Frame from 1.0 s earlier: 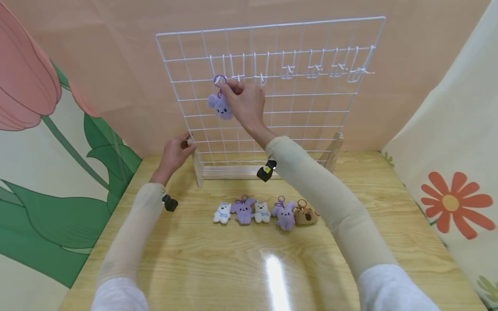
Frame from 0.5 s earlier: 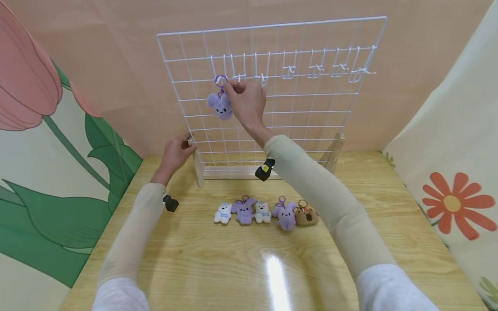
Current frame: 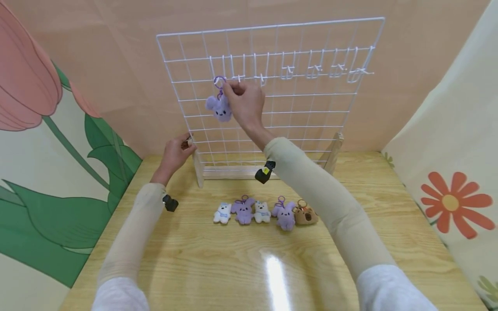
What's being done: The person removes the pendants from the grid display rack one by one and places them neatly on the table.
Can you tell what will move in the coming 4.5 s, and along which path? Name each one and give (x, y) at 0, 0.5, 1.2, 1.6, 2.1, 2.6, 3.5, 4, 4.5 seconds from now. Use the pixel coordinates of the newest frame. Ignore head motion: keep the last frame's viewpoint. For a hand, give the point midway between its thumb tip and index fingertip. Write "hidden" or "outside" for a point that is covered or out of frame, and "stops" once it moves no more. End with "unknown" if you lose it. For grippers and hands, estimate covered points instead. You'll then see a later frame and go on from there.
purple plush bunny keychain: (221, 109) (220, 112) (217, 128) (219, 147) (216, 165) (211, 180) (201, 208) (201, 219) (202, 219)
right hand: (233, 85) (232, 88) (226, 104) (226, 127) (222, 148) (217, 165) (207, 195) (206, 207) (210, 203)

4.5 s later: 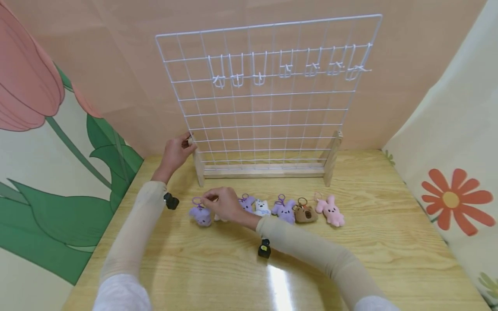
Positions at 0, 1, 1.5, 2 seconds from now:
right hand: (210, 201) (213, 196) (216, 197) (223, 185)

